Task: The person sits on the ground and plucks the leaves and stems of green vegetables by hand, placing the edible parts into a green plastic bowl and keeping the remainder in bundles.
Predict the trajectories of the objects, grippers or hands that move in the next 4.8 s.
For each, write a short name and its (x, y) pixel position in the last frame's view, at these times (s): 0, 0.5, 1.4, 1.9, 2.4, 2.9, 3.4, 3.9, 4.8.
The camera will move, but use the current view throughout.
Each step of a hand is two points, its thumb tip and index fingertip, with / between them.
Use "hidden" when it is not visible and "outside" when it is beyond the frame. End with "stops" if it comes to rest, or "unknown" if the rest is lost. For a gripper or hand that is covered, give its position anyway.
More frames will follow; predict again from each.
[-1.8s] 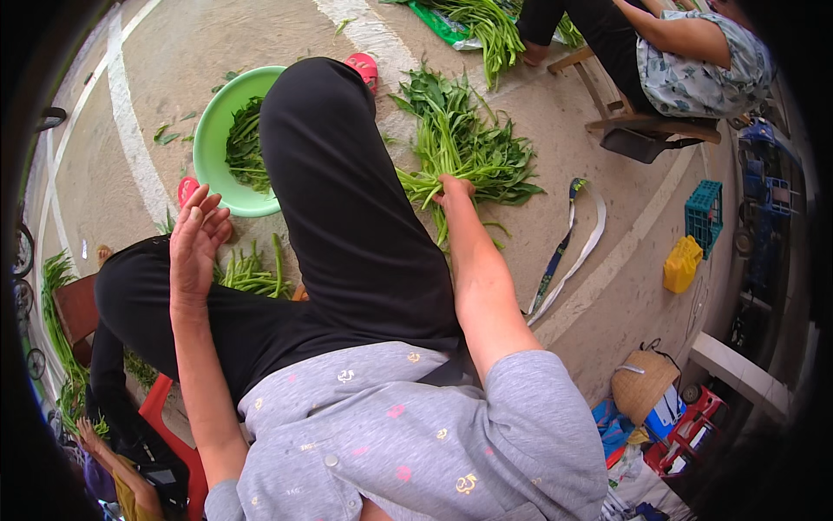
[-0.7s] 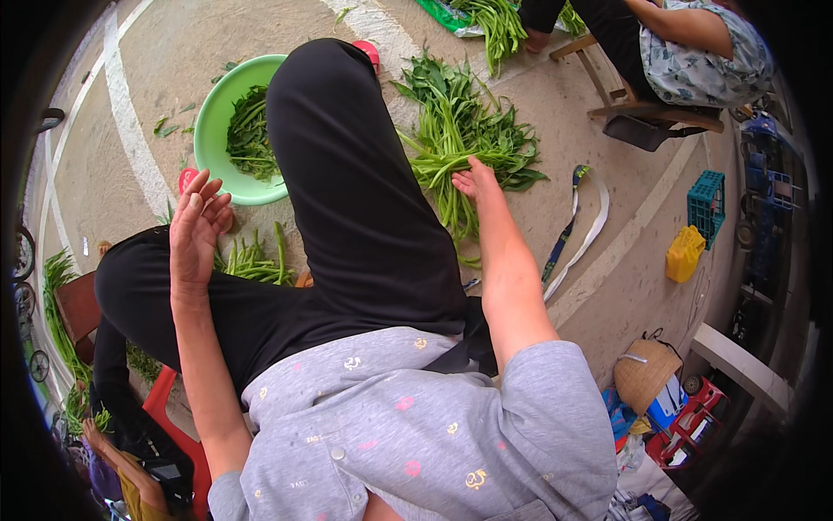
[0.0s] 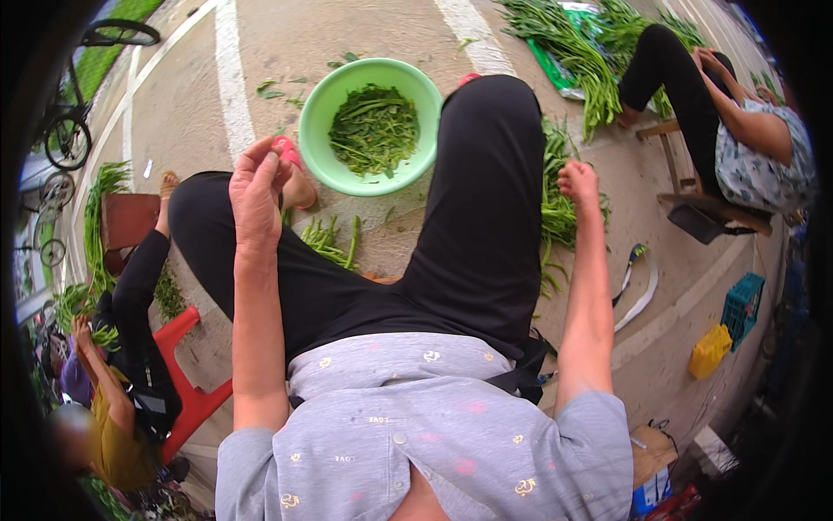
bunch of water spinach: hidden (241, 286) (241, 286) (241, 286) (245, 286) (233, 302) (169, 300) (105, 114) (265, 110)
left hand: (271, 155)/(270, 142) (218, 251)/(216, 244) (270, 294)/(261, 265) (273, 290)/(268, 272) (278, 294)/(270, 281) (271, 304)/(266, 293) (207, 306)/(205, 287) (111, 125)/(105, 107) (310, 125)/(322, 120)
right hand: (565, 161)/(563, 162) (453, 60)/(451, 46) (463, 56)/(462, 44) unknown

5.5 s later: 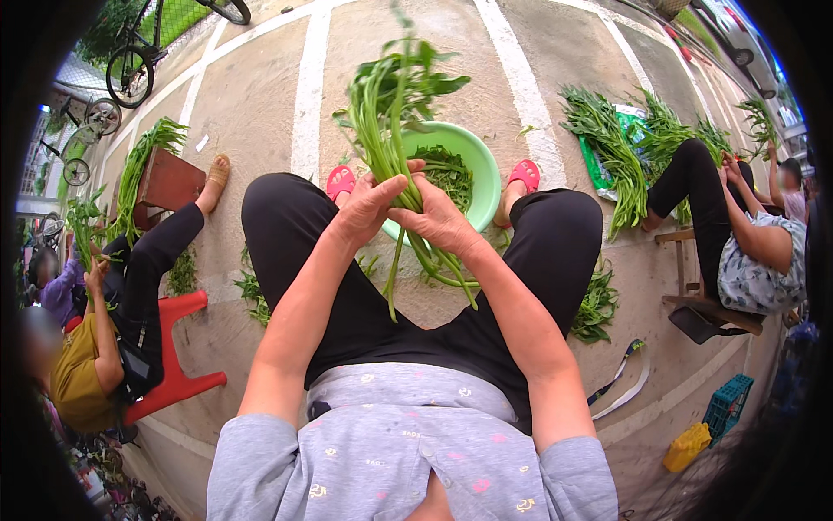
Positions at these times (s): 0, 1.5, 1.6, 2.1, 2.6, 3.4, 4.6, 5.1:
bunch of water spinach: (391, 163) (397, 175) (397, 176) (380, 191) (397, 181) (410, 184) (391, 194) (409, 184)
left hand: (400, 176)/(416, 165) (408, 187)/(410, 176) (408, 189)/(409, 176) (393, 178)/(388, 172) (400, 183)/(398, 179) (421, 208)/(423, 189) (389, 180)/(385, 175) (402, 187)/(400, 176)
right hand: (390, 212)/(397, 186) (415, 184)/(420, 183) (416, 186)/(417, 182) (461, 155)/(465, 150) (424, 186)/(423, 177) (417, 190)/(414, 185) (460, 162)/(464, 162) (422, 186)/(424, 174)

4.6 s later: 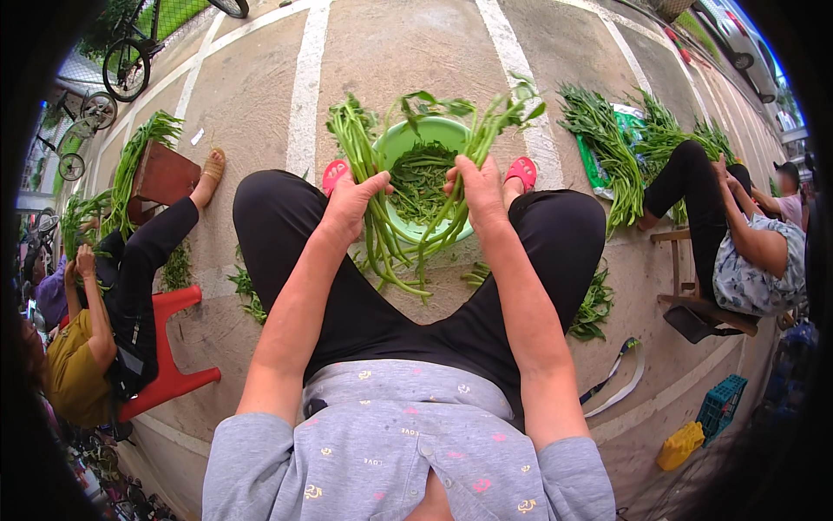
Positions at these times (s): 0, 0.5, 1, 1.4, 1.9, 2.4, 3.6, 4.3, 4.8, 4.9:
bunch of water spinach: (388, 189) (406, 179) (405, 182) (412, 186) (418, 176) (419, 177) (455, 184) (432, 180) (452, 183) (438, 183)
left hand: (387, 174)/(382, 169) (400, 182)/(397, 171) (400, 180)/(401, 174) (383, 169)/(378, 167) (407, 186)/(404, 180) (403, 182)/(401, 175) (396, 179)/(389, 170) (423, 206)/(426, 188) (407, 188)/(400, 177) (417, 199)/(412, 185)
right hand: (459, 157)/(462, 157) (420, 181)/(422, 169) (405, 198)/(406, 181) (447, 168)/(453, 160) (429, 174)/(431, 166) (446, 164)/(448, 160) (463, 157)/(465, 157) (430, 175)/(428, 179) (445, 162)/(446, 165) (429, 168)/(431, 172)

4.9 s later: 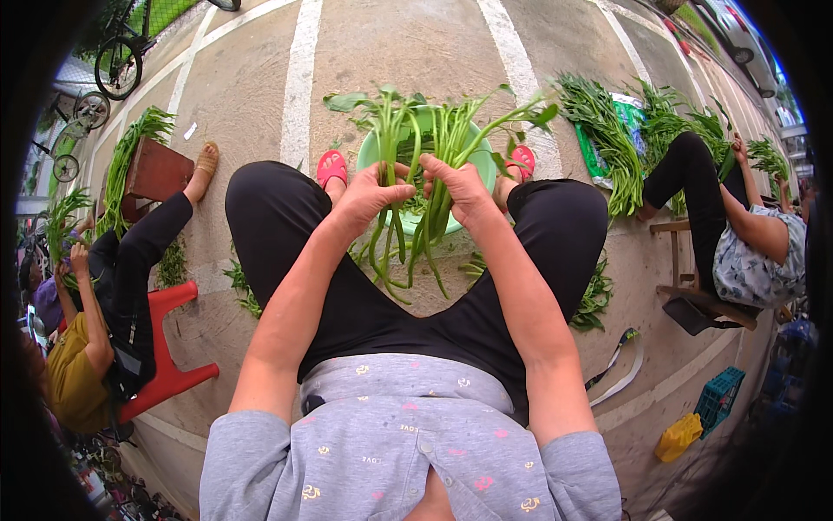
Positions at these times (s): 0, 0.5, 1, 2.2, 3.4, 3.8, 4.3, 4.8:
bunch of water spinach: (435, 172) (470, 173) (521, 159) (441, 167) (390, 175) stops
left hand: (414, 189)/(408, 174) (387, 164)/(384, 161) (388, 161)/(383, 160) (392, 163)/(394, 157) (394, 167)/(400, 160) (402, 174)/(408, 168) (388, 158)/(397, 153) (390, 156)/(402, 152)
right hand: (425, 157)/(427, 161) (471, 148)/(467, 156) (528, 128)/(526, 136) (426, 169)/(428, 164) (408, 189)/(408, 194) (402, 209)/(409, 214) (406, 224)/(399, 207) (417, 235)/(403, 219)

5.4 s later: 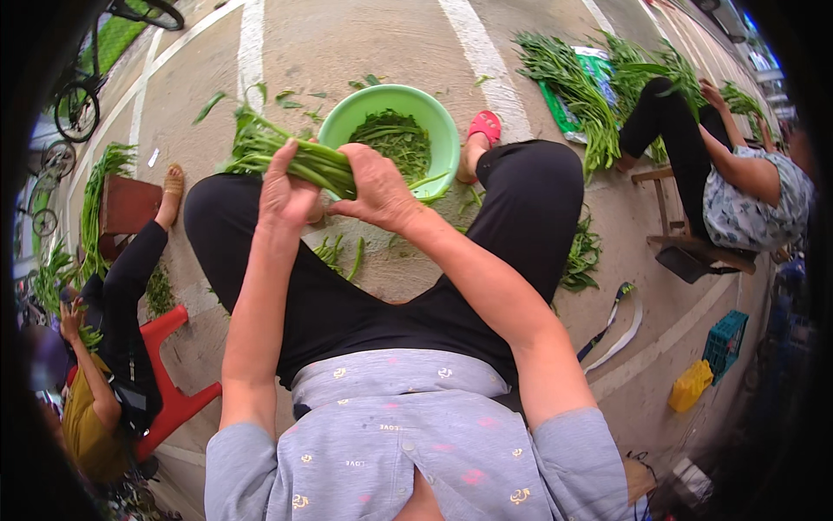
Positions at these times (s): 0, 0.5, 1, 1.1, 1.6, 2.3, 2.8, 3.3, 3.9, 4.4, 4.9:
bunch of water spinach: (316, 163) (346, 107) (669, 129) (678, 142) (560, 233) (535, 236) (535, 235) (535, 235) hidden hidden hidden
left hand: (291, 142)/(297, 140) (272, 136)/(303, 117) (281, 149)/(298, 125) (280, 152)/(296, 127) (287, 153)/(303, 130) (292, 152)/(306, 131) (293, 153)/(306, 131) (300, 156)/(308, 136) (120, 210)/(122, 185) (255, 313)/(250, 308) (278, 306)/(260, 303)
right hand: (335, 206)/(343, 151) (348, 130)/(362, 110) outside/(695, 1) (693, 38)/(692, 40) (569, 235)/(571, 230) (531, 270)/(546, 262) (529, 271)/(548, 258) (533, 268)/(556, 251) (541, 260)/(550, 247) (597, 155)/(599, 144) (517, 134)/(511, 114)

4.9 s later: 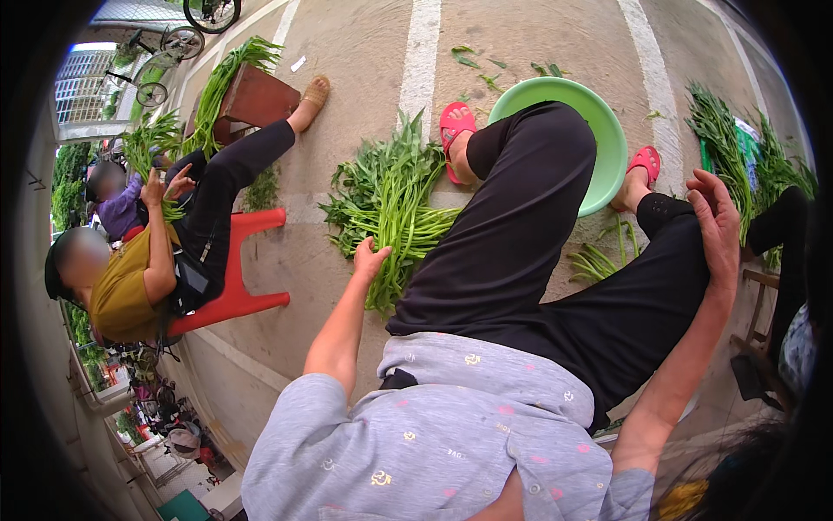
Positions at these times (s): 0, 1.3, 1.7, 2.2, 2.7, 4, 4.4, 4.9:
bunch of water spinach: (394, 211) (386, 210) (368, 219) (359, 228) (298, 235) outside (532, 75) (540, 141)
left hand: (388, 247)/(369, 237) (384, 247)/(382, 240) (367, 253)/(369, 245) (353, 259)/(356, 254) (282, 255)/(288, 252) (154, 4)/outside (557, 65)/(555, 64) (559, 169)/(555, 151)
right hand: (696, 193)/(696, 171) (694, 191)/(694, 171) (695, 191)/(694, 170) (695, 192)/(694, 170) (694, 192)/(694, 170) (689, 185)/(686, 168) (695, 172)/(693, 158) (565, 162)/(559, 163)

